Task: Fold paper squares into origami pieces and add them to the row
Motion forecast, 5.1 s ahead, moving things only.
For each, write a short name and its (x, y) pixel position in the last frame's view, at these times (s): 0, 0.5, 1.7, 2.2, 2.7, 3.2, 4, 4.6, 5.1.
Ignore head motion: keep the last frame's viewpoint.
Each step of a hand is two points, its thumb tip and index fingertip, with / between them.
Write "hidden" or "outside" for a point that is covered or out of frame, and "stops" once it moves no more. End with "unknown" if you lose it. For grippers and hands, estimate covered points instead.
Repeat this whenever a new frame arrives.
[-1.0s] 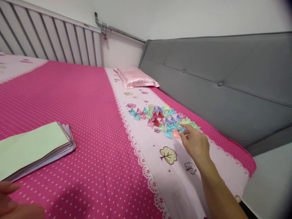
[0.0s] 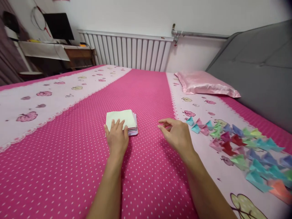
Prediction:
pale green paper square: (120, 120) (121, 121) (155, 128) (160, 135) stops
left hand: (126, 127)/(125, 121) (130, 128)/(127, 122) (157, 141)/(163, 133) (162, 146)/(161, 134) (162, 148)/(154, 135) (162, 148)/(153, 134) (160, 150)/(155, 134) (163, 148)/(151, 135) unknown
right hand: (161, 126)/(159, 123) (161, 126)/(159, 122) (178, 118)/(177, 115) (147, 130)/(144, 123) (149, 131)/(149, 122) (160, 126)/(166, 118) (141, 135)/(145, 126) (148, 131)/(150, 122) (161, 125)/(167, 119)

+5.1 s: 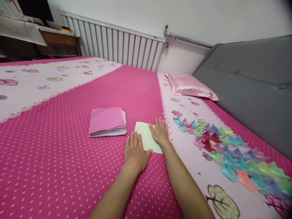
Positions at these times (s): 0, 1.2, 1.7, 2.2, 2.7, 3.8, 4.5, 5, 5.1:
pale green paper square: (148, 137) (149, 137) (147, 136) (149, 136) (154, 136) (157, 139) (155, 132) (154, 129) (154, 129)
right hand: (150, 124)/(157, 119) (131, 133)/(132, 125) (152, 140)/(155, 129) (166, 140)/(160, 130) (165, 138)/(163, 132) (167, 141)/(165, 131) (163, 139)/(163, 131) stops

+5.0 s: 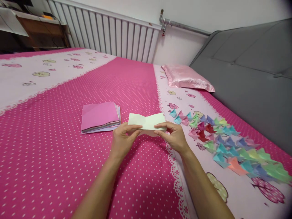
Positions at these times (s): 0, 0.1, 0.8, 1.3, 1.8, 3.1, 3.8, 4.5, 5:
pale green paper square: (146, 123) (146, 123) (148, 128) (152, 126) (151, 130) (137, 128) (138, 124) (138, 119) (142, 122)
left hand: (141, 130)/(142, 126) (140, 129)/(141, 126) (144, 132)/(146, 130) (139, 127)/(140, 123) (136, 124)/(137, 123) (131, 123)/(140, 117) (134, 122)/(143, 119) (141, 126)/(145, 125) (145, 128)/(148, 133)
right hand: (155, 131)/(155, 127) (156, 131)/(155, 127) (153, 131)/(150, 130) (168, 123)/(166, 123) (169, 120)/(167, 119) (149, 137)/(144, 134) (150, 131)/(157, 132) (148, 131)/(148, 126) (147, 135)/(146, 131)

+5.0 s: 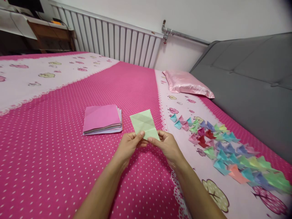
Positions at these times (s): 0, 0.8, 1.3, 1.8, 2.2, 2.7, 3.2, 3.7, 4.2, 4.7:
pale green paper square: (144, 125) (144, 126) (144, 127) (144, 126) (148, 130) (155, 145) (153, 148) (149, 146) (147, 147) (147, 145)
left hand: (147, 132)/(150, 136) (139, 127)/(141, 137) (137, 127)/(140, 135) (146, 132)/(144, 125) (148, 136)/(145, 134) (153, 144)/(153, 145) (154, 144)/(150, 128) (152, 139)/(149, 138) (151, 139)/(149, 139) (150, 137)/(148, 141)
right hand: (149, 139)/(148, 134) (149, 145)/(148, 135) (148, 150)/(146, 137) (147, 148)/(146, 135) (158, 132)/(159, 121) (161, 130)/(160, 126) (155, 138)/(153, 134) (157, 133)/(150, 135) (153, 139)/(151, 138) (155, 137)/(151, 137)

